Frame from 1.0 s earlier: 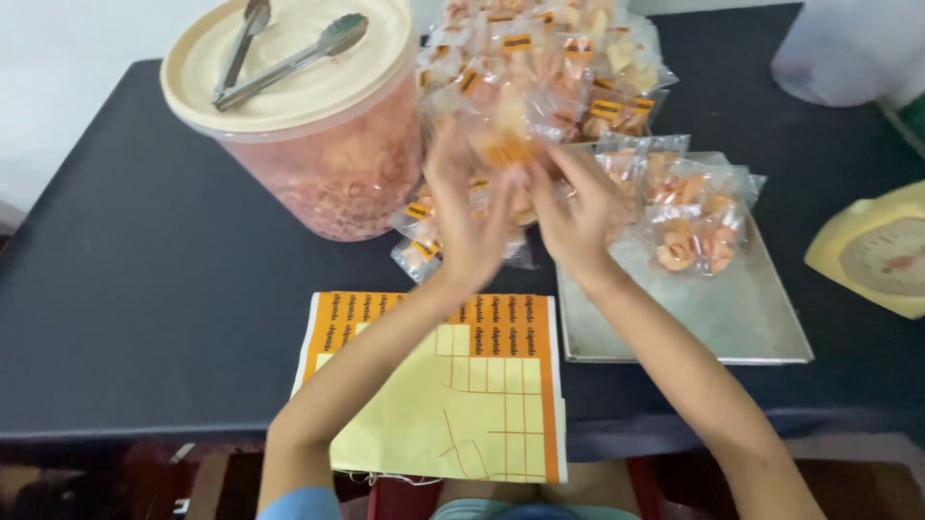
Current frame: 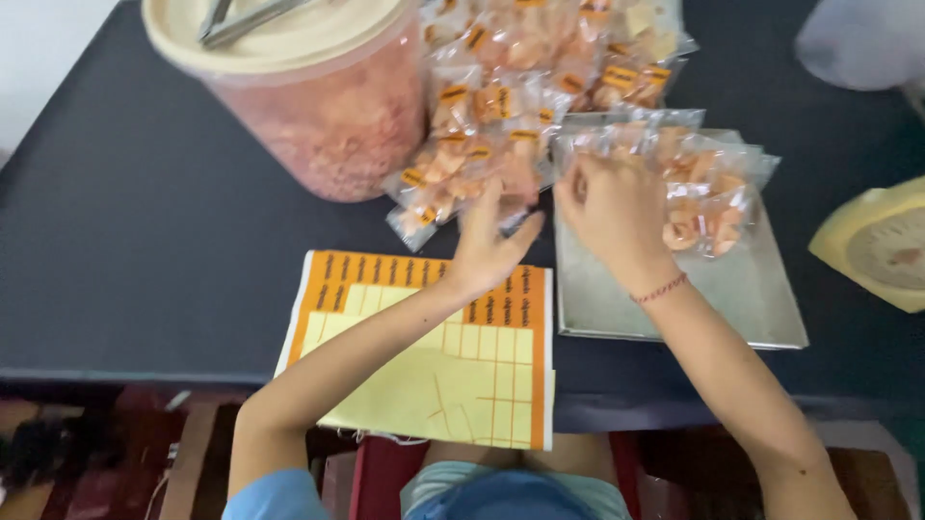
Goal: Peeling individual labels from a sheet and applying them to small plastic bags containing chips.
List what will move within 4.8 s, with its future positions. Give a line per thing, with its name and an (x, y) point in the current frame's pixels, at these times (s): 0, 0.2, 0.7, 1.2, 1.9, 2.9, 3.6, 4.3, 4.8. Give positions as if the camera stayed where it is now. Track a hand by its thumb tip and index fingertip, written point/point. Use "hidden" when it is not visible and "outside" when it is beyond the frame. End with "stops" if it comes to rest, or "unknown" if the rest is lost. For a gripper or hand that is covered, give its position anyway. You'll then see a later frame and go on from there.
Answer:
small clear unlabeled bag of chips: (578, 162) (479, 212) (362, 347) (348, 346) (353, 339) (361, 348) (362, 342) (405, 289) (405, 289)
left hand: (539, 222)/(526, 219) (483, 232)/(475, 173) (335, 319)/(358, 291) (321, 323)/(345, 296) (331, 319)/(355, 295) (343, 328)/(367, 305) (348, 322)/(371, 301) (393, 261)/(420, 248) (393, 260)/(422, 251)
right hand: (570, 173)/(578, 184) (486, 216)/(488, 209) (438, 293)/(424, 287) (433, 316)/(415, 317) (454, 310)/(420, 317) (449, 322)/(449, 295) (450, 314)/(453, 309) stops

